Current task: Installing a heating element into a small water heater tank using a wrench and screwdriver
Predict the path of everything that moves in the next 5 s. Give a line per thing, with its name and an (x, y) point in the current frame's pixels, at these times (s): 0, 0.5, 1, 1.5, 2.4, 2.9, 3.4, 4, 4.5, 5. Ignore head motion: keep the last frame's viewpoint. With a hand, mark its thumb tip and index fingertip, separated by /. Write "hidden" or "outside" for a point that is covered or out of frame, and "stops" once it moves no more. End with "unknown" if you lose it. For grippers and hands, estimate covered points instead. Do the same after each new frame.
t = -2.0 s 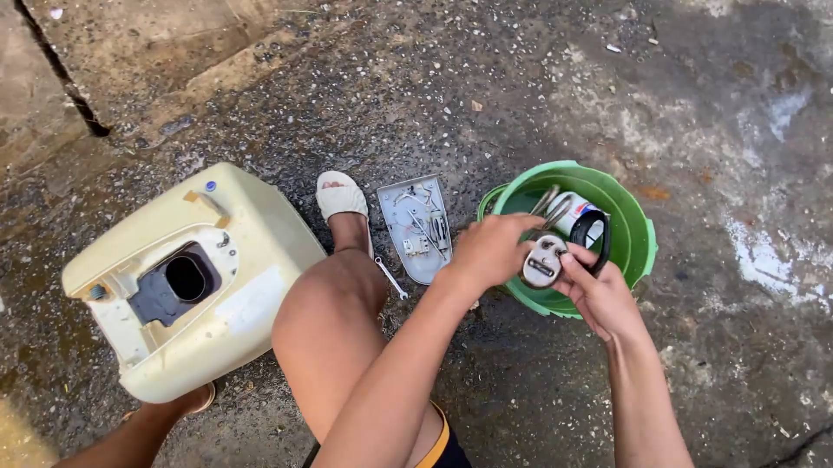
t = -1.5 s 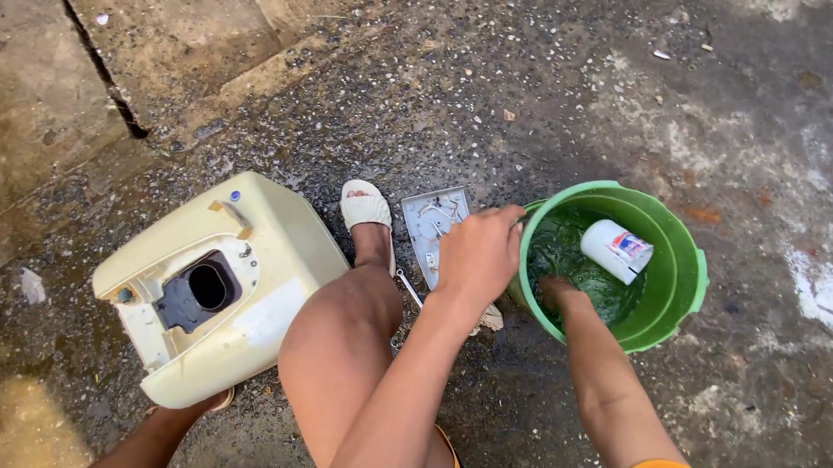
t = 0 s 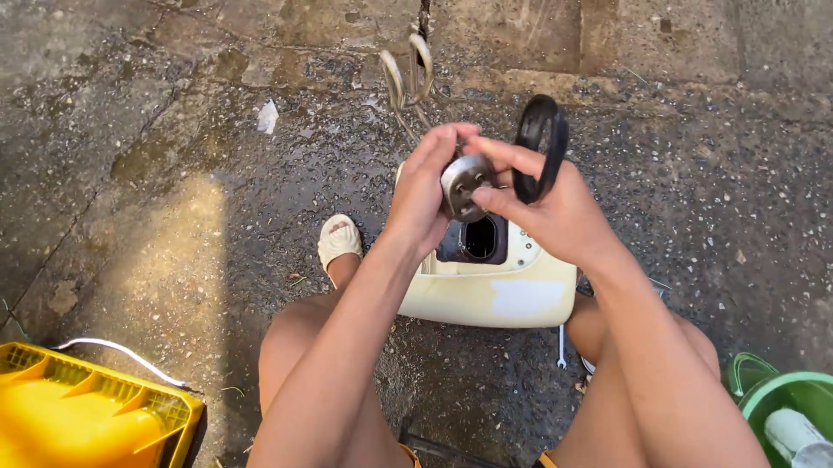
metal heating element with oval flange: (458, 175) (412, 145) (420, 134) (435, 124) (446, 125) (460, 126) (493, 114) (495, 98) stops
black oval rubber gasket: (539, 148) (489, 188) (461, 240) (457, 246) (470, 246) stops
small black terminal connector: (516, 197) (516, 197) (516, 197) (516, 197) (533, 192) (537, 124) (545, 81) (530, 84) (527, 89) (525, 88)
left hand: (446, 135)/(468, 129) (394, 113)/(402, 105) (409, 113)/(415, 102) (406, 82)/(444, 104) (428, 88)/(454, 113) (433, 88)/(476, 100) (469, 91)/(509, 82) (492, 89)/(499, 64) stops
right hand: (475, 198)/(475, 143) (494, 219)/(506, 213) (481, 273)/(465, 241) (470, 276)/(462, 249) (545, 216)/(546, 212) (564, 162)/(562, 164) (559, 119)/(567, 114) (544, 112)/(543, 108) (539, 123)/(538, 115) (540, 118)/(540, 109)

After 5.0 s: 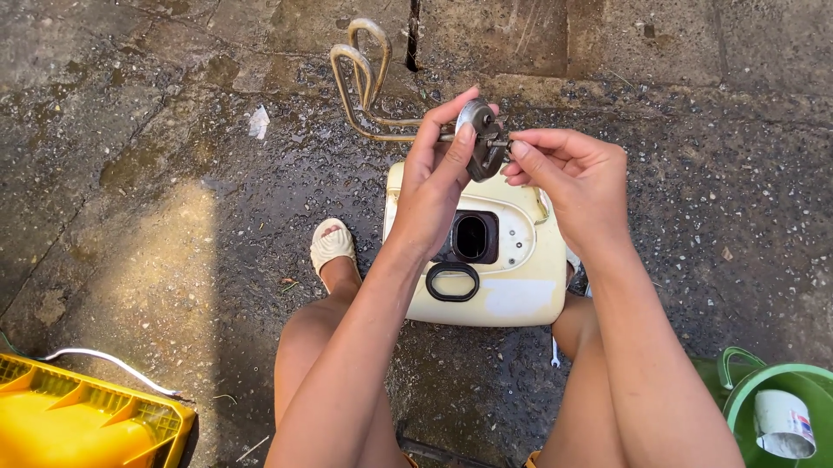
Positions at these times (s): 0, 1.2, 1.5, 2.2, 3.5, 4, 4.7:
metal heating element with oval flange: (470, 127) (479, 133) (476, 135) (444, 126) (422, 135) (452, 139) (465, 130)
small black terminal connector: (508, 147) (503, 156) (498, 158) (471, 143) (445, 155) (482, 166) (488, 159)
small metal nut: (519, 244) (519, 244) (519, 244) (519, 244) (511, 224) (510, 168) (501, 155)
left hand: (468, 127)/(474, 90) (480, 133)/(489, 100) (476, 134)/(486, 101) (423, 116)/(440, 84) (396, 119)/(425, 89) (449, 137)/(461, 105) (477, 145)/(475, 102)
right hand: (518, 149)/(518, 138) (508, 168)/(515, 159) (504, 168)/(510, 158) (549, 166)/(545, 158) (520, 233)/(523, 227) (513, 185)/(515, 166) (509, 168)/(505, 152)

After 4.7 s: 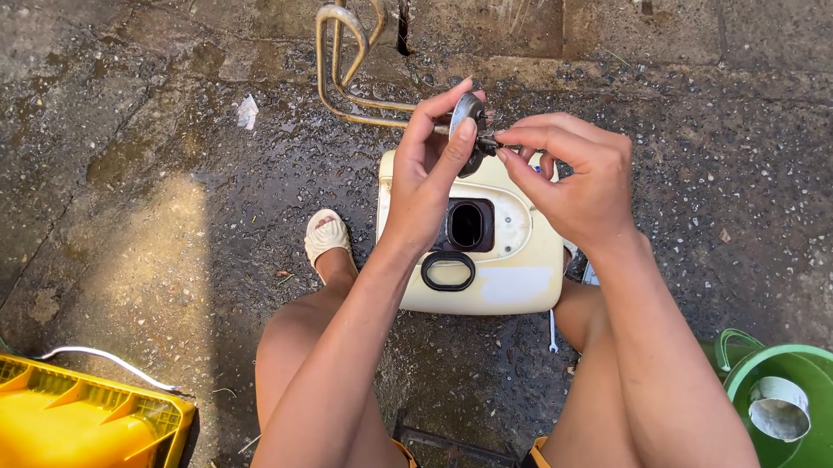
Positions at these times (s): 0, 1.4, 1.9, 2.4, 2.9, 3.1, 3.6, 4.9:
right hand: (508, 158)/(503, 140) (500, 153)/(504, 138) (494, 157)/(500, 129) (489, 162)/(496, 150) (502, 150)/(504, 144) (499, 158)/(499, 141) (495, 154)/(500, 140) (492, 152)/(497, 144)

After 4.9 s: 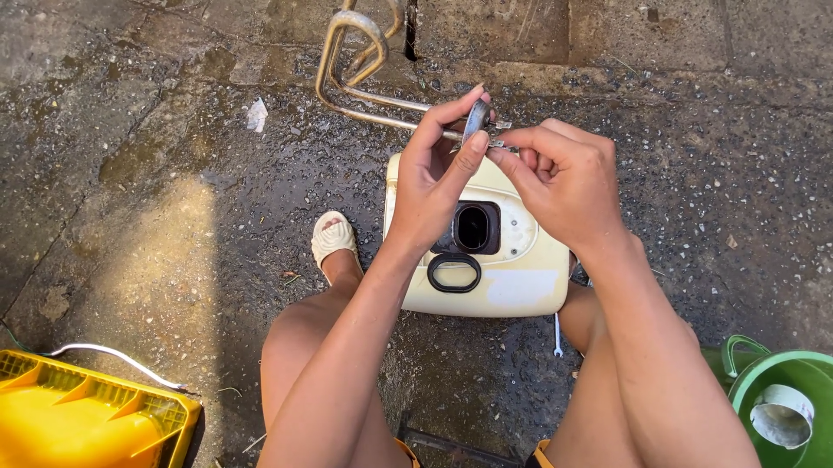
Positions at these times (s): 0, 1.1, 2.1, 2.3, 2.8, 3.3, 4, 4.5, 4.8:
right hand: (497, 155)/(502, 147) (494, 171)/(497, 131) (487, 175)/(492, 137) (485, 176)/(490, 137) (488, 176)/(495, 138) (488, 174)/(493, 142) (490, 161)/(497, 144) (496, 161)/(499, 144) (489, 160)/(496, 143)

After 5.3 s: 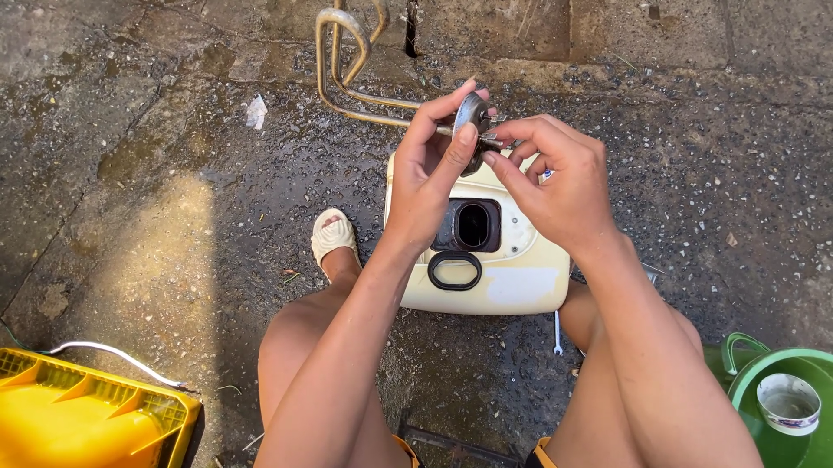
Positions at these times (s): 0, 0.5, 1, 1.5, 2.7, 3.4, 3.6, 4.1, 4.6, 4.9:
metal heating element with oval flange: (465, 117) (464, 118) (468, 118) (469, 119) (472, 123) (438, 119) (441, 121) (444, 125) (443, 125) (401, 116)
small black terminal connector: hidden hidden hidden hidden hidden (470, 150) (472, 157) (480, 159) (477, 161) (424, 148)
small metal nut: (487, 143) (484, 145) (488, 142) (489, 141) (490, 144) (464, 144) (464, 148) (469, 152) (468, 150) (419, 137)
left hand: (476, 137)/(474, 89) (474, 135)/(471, 90) (478, 140)/(474, 91) (480, 143)/(476, 93) (485, 150)/(477, 100) (415, 113)/(439, 73) (417, 116)/(441, 77) (423, 121)/(448, 82) (426, 125)/(444, 84) (368, 102)/(405, 71)
right hand: (492, 161)/(497, 139) (491, 163)/(495, 143) (487, 159)/(497, 142) (489, 154)/(498, 141) (490, 154)/(496, 147) (468, 169)/(483, 146) (467, 168)/(477, 149) (475, 170)/(486, 159) (472, 170)/(484, 159) (504, 163)/(504, 156)

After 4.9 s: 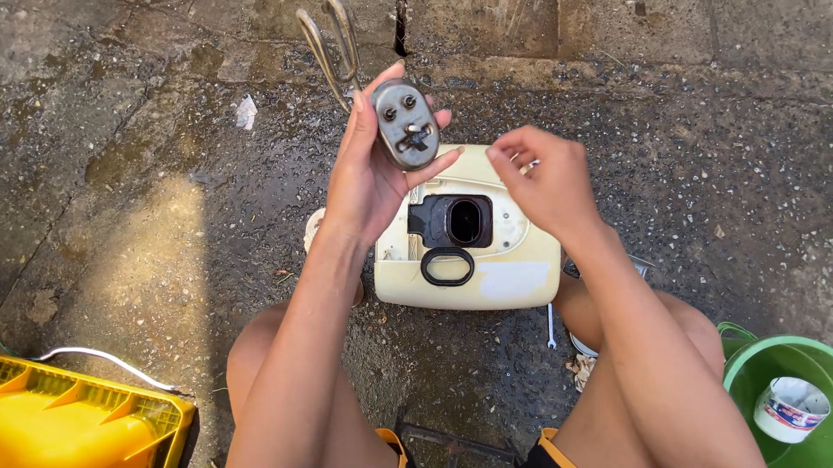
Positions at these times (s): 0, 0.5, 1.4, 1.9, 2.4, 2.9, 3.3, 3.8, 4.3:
metal heating element with oval flange: (394, 112) (343, 158) (410, 178) (433, 176) (443, 152) (466, 166) (473, 179) (474, 186) (470, 170)
small metal nut: (413, 133) hidden hidden hidden hidden (475, 193) (486, 200) (478, 205) (473, 191)
silver combination wrench: (551, 326) (551, 326) (544, 308) (525, 319) (583, 218) (531, 198) (541, 192) (536, 198) (530, 192)
left hand: (361, 98)/(397, 66) (355, 173)/(354, 125) (418, 192)/(416, 167) (438, 200)/(442, 162) (444, 176)/(441, 130) (472, 203)/(475, 142) (477, 224)/(490, 163) (472, 226)/(486, 165) (473, 214)/(479, 151)
right hand: (496, 158)/(496, 150) (573, 188)/(569, 185) (539, 321)/(540, 313) (521, 260)/(518, 253) (579, 237)/(566, 227) (532, 188)/(527, 178) (550, 194)/(544, 184) (539, 200)/(543, 185) (534, 189)/(544, 184)

